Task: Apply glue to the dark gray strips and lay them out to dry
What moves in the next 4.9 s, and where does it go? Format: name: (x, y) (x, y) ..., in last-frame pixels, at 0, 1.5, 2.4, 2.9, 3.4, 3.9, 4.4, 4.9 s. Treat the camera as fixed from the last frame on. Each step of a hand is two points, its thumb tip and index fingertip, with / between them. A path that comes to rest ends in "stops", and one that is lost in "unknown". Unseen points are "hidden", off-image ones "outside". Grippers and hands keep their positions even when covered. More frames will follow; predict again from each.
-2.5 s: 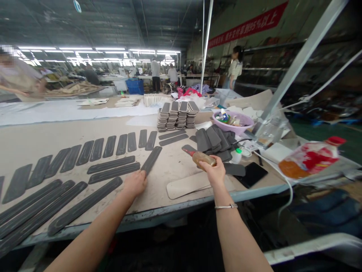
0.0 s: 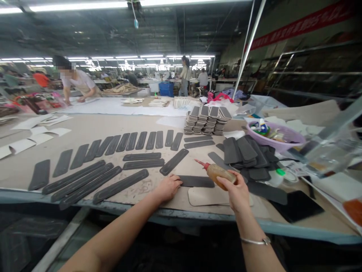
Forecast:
amber glue bottle with red nozzle: (219, 175) (195, 182) (202, 180) (220, 177) (227, 176) (195, 182) (196, 185) (224, 180)
dark gray rounded strip: (193, 181) (194, 179) (191, 175) stops
left hand: (180, 186)/(183, 185) (173, 187)/(174, 186) (175, 186)/(175, 185) stops
right hand: (219, 177)/(227, 171) (196, 187)/(200, 179) (202, 186)/(207, 177) (220, 182)/(225, 175) (227, 179)/(235, 173) (195, 187)/(200, 178) (198, 189)/(202, 181) (225, 184)/(231, 178)

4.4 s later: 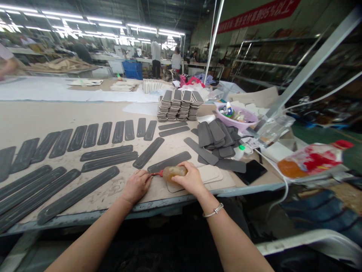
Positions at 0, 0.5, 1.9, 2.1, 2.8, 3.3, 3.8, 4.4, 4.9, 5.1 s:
amber glue bottle with red nozzle: (174, 173) (200, 163) (200, 165) (196, 166) (207, 159) (208, 160) (209, 161) (207, 160) (204, 155) (222, 149)
right hand: (176, 177)/(179, 168) (200, 167)/(205, 161) (201, 168)/(205, 162) (196, 170)/(200, 163) (207, 163)/(214, 156) (207, 163)/(214, 157) (209, 165)/(215, 159) (206, 164)/(213, 158) (207, 158)/(209, 154) (225, 152)/(217, 150)

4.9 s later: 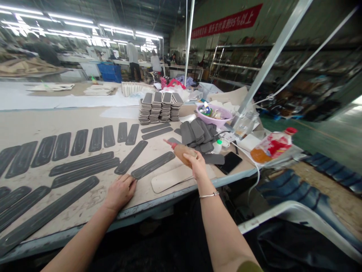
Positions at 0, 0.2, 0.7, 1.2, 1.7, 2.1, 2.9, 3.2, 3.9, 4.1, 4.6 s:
amber glue bottle with red nozzle: (183, 153) (198, 145) (235, 146) (262, 168) (257, 158) (253, 162) (253, 162) (253, 162) (253, 162) (253, 162) hidden
beige rounded strip: (176, 178) (176, 178) (176, 178) (176, 178) (176, 178) (176, 178) (177, 179) (176, 177) (172, 179) (133, 192) (114, 205)
left hand: (136, 182)/(135, 183) (136, 182)/(134, 182) (137, 181)/(134, 181) (137, 183)/(134, 182) (138, 182)/(135, 181) (137, 181)/(135, 180) (132, 181)/(133, 179) (130, 180)/(133, 177) (114, 181)/(118, 177) (80, 200)/(86, 192) (76, 234)/(88, 223)
right hand: (186, 155)/(189, 151) (201, 147)/(195, 147) (235, 151)/(231, 148) (254, 167)/(260, 168) (247, 161)/(258, 163) (250, 176)/(256, 174) (181, 184)/(177, 172) (178, 182)/(179, 182) (176, 175)/(174, 176) (143, 197)/(142, 198) (125, 210)/(125, 202)

